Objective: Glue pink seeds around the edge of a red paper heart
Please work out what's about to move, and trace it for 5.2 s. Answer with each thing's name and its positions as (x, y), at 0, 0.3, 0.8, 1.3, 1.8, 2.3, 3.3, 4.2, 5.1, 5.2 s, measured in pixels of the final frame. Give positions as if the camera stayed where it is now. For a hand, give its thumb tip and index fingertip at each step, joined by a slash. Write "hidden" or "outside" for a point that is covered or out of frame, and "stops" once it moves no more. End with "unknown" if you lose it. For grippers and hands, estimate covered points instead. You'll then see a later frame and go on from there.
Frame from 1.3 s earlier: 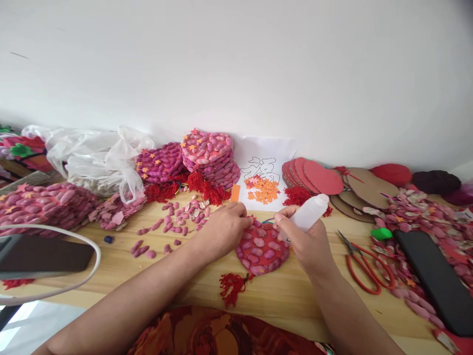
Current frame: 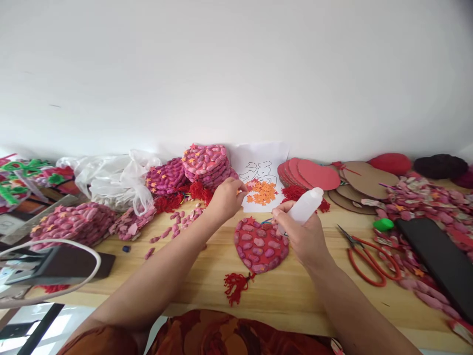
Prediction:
small pink star: hidden hidden hidden hidden hidden (250, 183) (251, 167) hidden hidden hidden
left hand: (243, 193)/(245, 194) (248, 183)/(252, 180) (249, 187)/(253, 187) (249, 183)/(251, 183) (247, 186)/(256, 186) (246, 184)/(252, 184) (248, 171)/(252, 171) (255, 191)/(258, 191) (255, 184)/(256, 185) (255, 185)/(256, 185)

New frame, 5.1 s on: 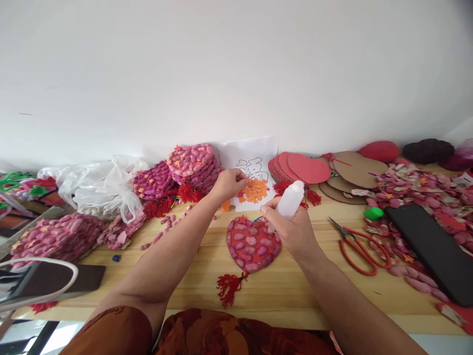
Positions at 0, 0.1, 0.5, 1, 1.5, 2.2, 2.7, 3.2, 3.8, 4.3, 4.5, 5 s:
white plastic glue bottle: (290, 200) (290, 200) (289, 199) (289, 200) (288, 200) (294, 198) (293, 199) (293, 198) (281, 202) (275, 206) (273, 207) (278, 206)
left hand: (245, 182)/(247, 183) (246, 182)/(246, 182) (246, 182)/(246, 181) (248, 180)/(248, 180) (239, 169)/(243, 169) (234, 191)/(242, 192) (238, 199)/(242, 199) (236, 194)/(240, 195) (248, 209)/(242, 211) stops
right hand: (260, 208)/(265, 214) (260, 208)/(265, 214) (261, 207)/(266, 214) (260, 207)/(265, 214) (260, 207)/(265, 214) (263, 204)/(269, 211) (263, 205)/(267, 211) (263, 204)/(268, 211) (254, 211)/(258, 216) (249, 216)/(249, 218) (247, 218)/(246, 217) (252, 217)/(256, 222)

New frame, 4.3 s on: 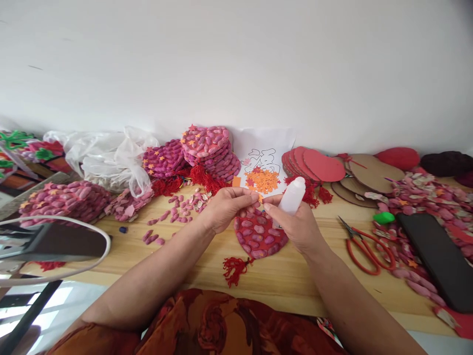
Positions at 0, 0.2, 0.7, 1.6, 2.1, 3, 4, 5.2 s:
white plastic glue bottle: (291, 197) (289, 198) (295, 198) (294, 196) (280, 190) (272, 199) (274, 199) (295, 195)
small orange star: (261, 199) (260, 196) (259, 199) (262, 205) (245, 185) (245, 184) (245, 184) (260, 200)
left hand: (263, 197)/(257, 203) (263, 195)/(258, 201) (261, 196)/(257, 201) (262, 207)/(258, 209) (247, 186)/(244, 191) (240, 187)/(244, 188) (242, 188)/(245, 190) (254, 203)/(258, 200)
right hand: (263, 204)/(262, 206) (261, 206)/(259, 206) (265, 206)/(269, 211) (264, 204)/(269, 210) (272, 202)/(280, 194) (272, 206)/(277, 196) (273, 206)/(277, 196) (276, 196)/(279, 208)

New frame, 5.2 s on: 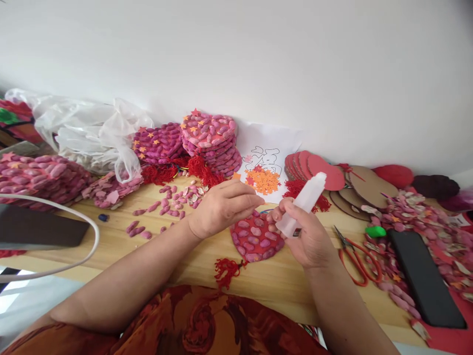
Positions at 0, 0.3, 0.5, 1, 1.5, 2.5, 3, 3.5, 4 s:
white plastic glue bottle: (303, 203) (297, 206) (295, 206) (301, 203) (295, 205) (290, 206) (293, 206) (281, 232) (283, 224)
small orange star: (264, 203) (270, 211) (269, 212) (255, 211) (249, 227) (260, 209) (261, 211) (255, 209) (251, 211)
left hand: (257, 206)/(262, 203) (257, 213)/(269, 210) (257, 214)/(269, 210) (253, 205)/(255, 207) (243, 222)/(248, 224) (261, 212)/(256, 209) (262, 213)/(257, 210) (261, 211)/(254, 217) (249, 208)/(248, 212)
right hand: (283, 202)/(283, 213) (276, 207)/(274, 215) (272, 211)/(273, 215) (272, 210)/(275, 215) (267, 212)/(272, 217) (261, 215)/(263, 216) (262, 214)/(266, 219) (265, 220)/(263, 217) (265, 220)/(263, 212)

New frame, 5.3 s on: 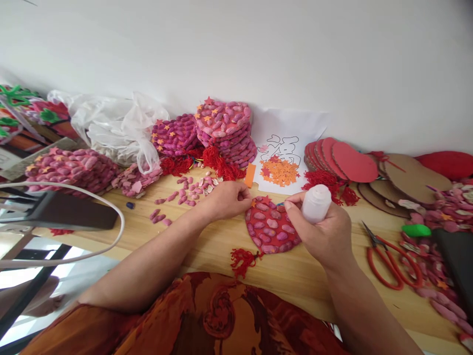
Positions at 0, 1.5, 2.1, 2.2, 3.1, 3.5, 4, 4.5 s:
white plastic glue bottle: (316, 204) (316, 205) (314, 204) (315, 204) (348, 197) (353, 197) (350, 196) (346, 196)
left hand: (250, 202)/(246, 206) (255, 202)/(250, 201) (253, 201)/(252, 201) (251, 203)/(253, 202) (255, 181)/(257, 185) (253, 171)/(255, 172) (258, 174)/(260, 174) (261, 176)/(262, 179)
right hand: (287, 203)/(288, 208) (287, 204)/(288, 209) (288, 204)/(288, 209) (287, 203)/(288, 209) (303, 195)/(305, 198) (306, 194)/(307, 198) (304, 195)/(304, 199) (304, 195)/(303, 201)

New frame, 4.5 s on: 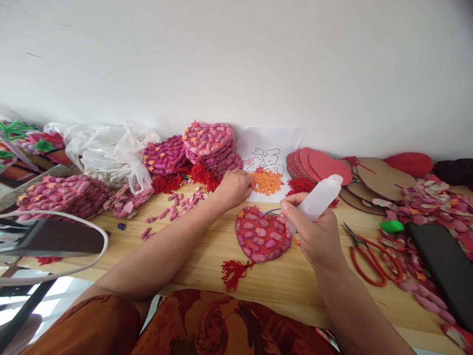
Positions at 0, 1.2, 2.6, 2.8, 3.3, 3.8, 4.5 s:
white plastic glue bottle: (317, 200) (301, 202) (271, 205) (270, 206) (271, 207) (270, 208) (290, 192)
small orange star: (254, 183) (269, 207) (244, 184) (246, 184) (245, 185) (245, 187) (250, 190)
left hand: (248, 187)/(250, 190) (267, 207)/(262, 211) (241, 186)/(244, 187) (241, 188)/(246, 189) (241, 188)/(247, 190) (241, 189)/(247, 190) (251, 192)/(250, 195)
right hand: (282, 202)/(283, 208) (271, 208)/(274, 214) (268, 213)/(272, 204) (269, 213)/(272, 205) (269, 213)/(272, 206) (269, 214)/(271, 207) (281, 203)/(283, 195)

